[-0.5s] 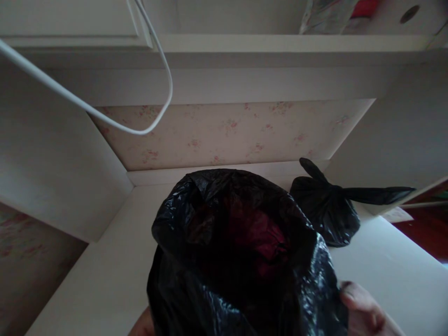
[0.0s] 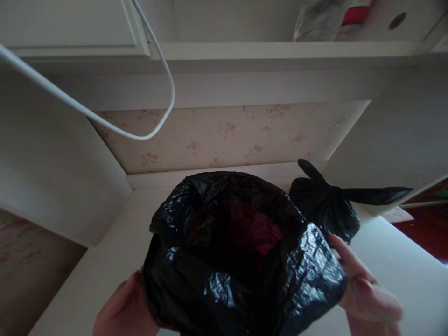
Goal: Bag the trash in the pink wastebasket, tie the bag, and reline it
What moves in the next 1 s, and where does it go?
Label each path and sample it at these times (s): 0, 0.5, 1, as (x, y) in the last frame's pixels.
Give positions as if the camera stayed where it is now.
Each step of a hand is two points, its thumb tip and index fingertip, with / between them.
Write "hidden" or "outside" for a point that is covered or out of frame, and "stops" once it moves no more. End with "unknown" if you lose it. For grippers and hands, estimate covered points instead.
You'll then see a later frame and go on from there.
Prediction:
empty black bin liner: (242, 254) (243, 251) (241, 240)
left hand: (142, 267)/(148, 261) (169, 216)/(178, 208) (180, 208)/(182, 192)
right hand: (351, 262)/(314, 234) (286, 201)/(273, 202) (277, 191)/(271, 173)

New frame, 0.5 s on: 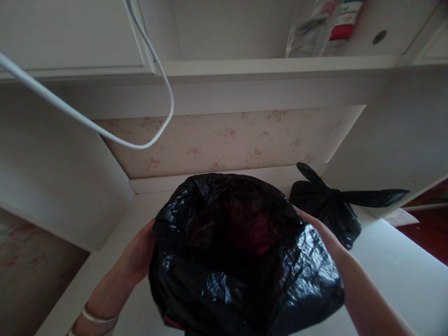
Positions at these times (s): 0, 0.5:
empty black bin liner: (244, 254) (242, 243)
left hand: (171, 220)/(180, 211) (182, 212)/(184, 196)
right hand: (285, 204)/(273, 205) (276, 194)/(270, 177)

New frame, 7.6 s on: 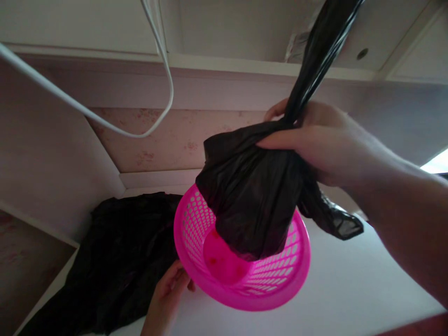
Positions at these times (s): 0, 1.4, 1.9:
black bag with trash: (255, 187) (236, 244) (234, 234)
right hand: (258, 141)/(257, 125) (242, 220)/(240, 224) (264, 186)/(258, 191)

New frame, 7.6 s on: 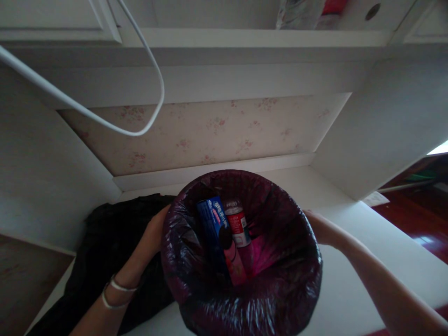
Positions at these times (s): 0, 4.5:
black bag with trash: (242, 252) (237, 231)
left hand: (180, 210)/(175, 212) (164, 301)/(169, 277)
right hand: (293, 209)/(289, 213) (343, 244)/(312, 226)

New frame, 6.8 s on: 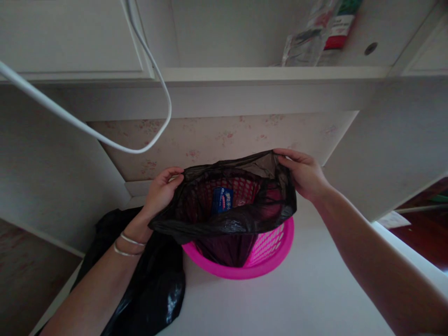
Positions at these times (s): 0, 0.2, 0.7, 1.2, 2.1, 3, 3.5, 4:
black bag with trash: (227, 205) (225, 201) (228, 209) (232, 210) (227, 206) (224, 224) (218, 208) (215, 204)
left hand: (185, 175)/(180, 171) (169, 170)/(164, 169) (150, 205)/(144, 174) (152, 189)/(140, 183) (184, 189)/(178, 178) (185, 179)/(185, 183) (171, 158)/(178, 175) unknown
right hand: (273, 158)/(273, 151) (286, 158)/(288, 149) (330, 200)/(329, 164) (316, 189)/(312, 189) (274, 189)/(272, 182) (255, 196)/(246, 197) (248, 164)/(248, 160) (203, 201)/(204, 180)

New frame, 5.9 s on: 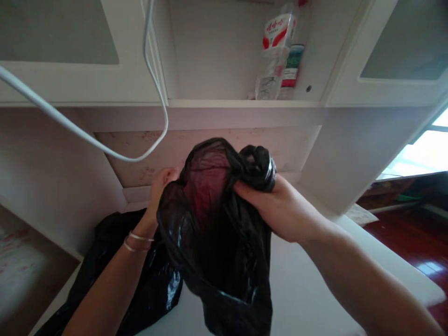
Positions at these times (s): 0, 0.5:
black bag with trash: (221, 233) (210, 241)
right hand: (227, 181)/(222, 186) (222, 201)/(218, 201)

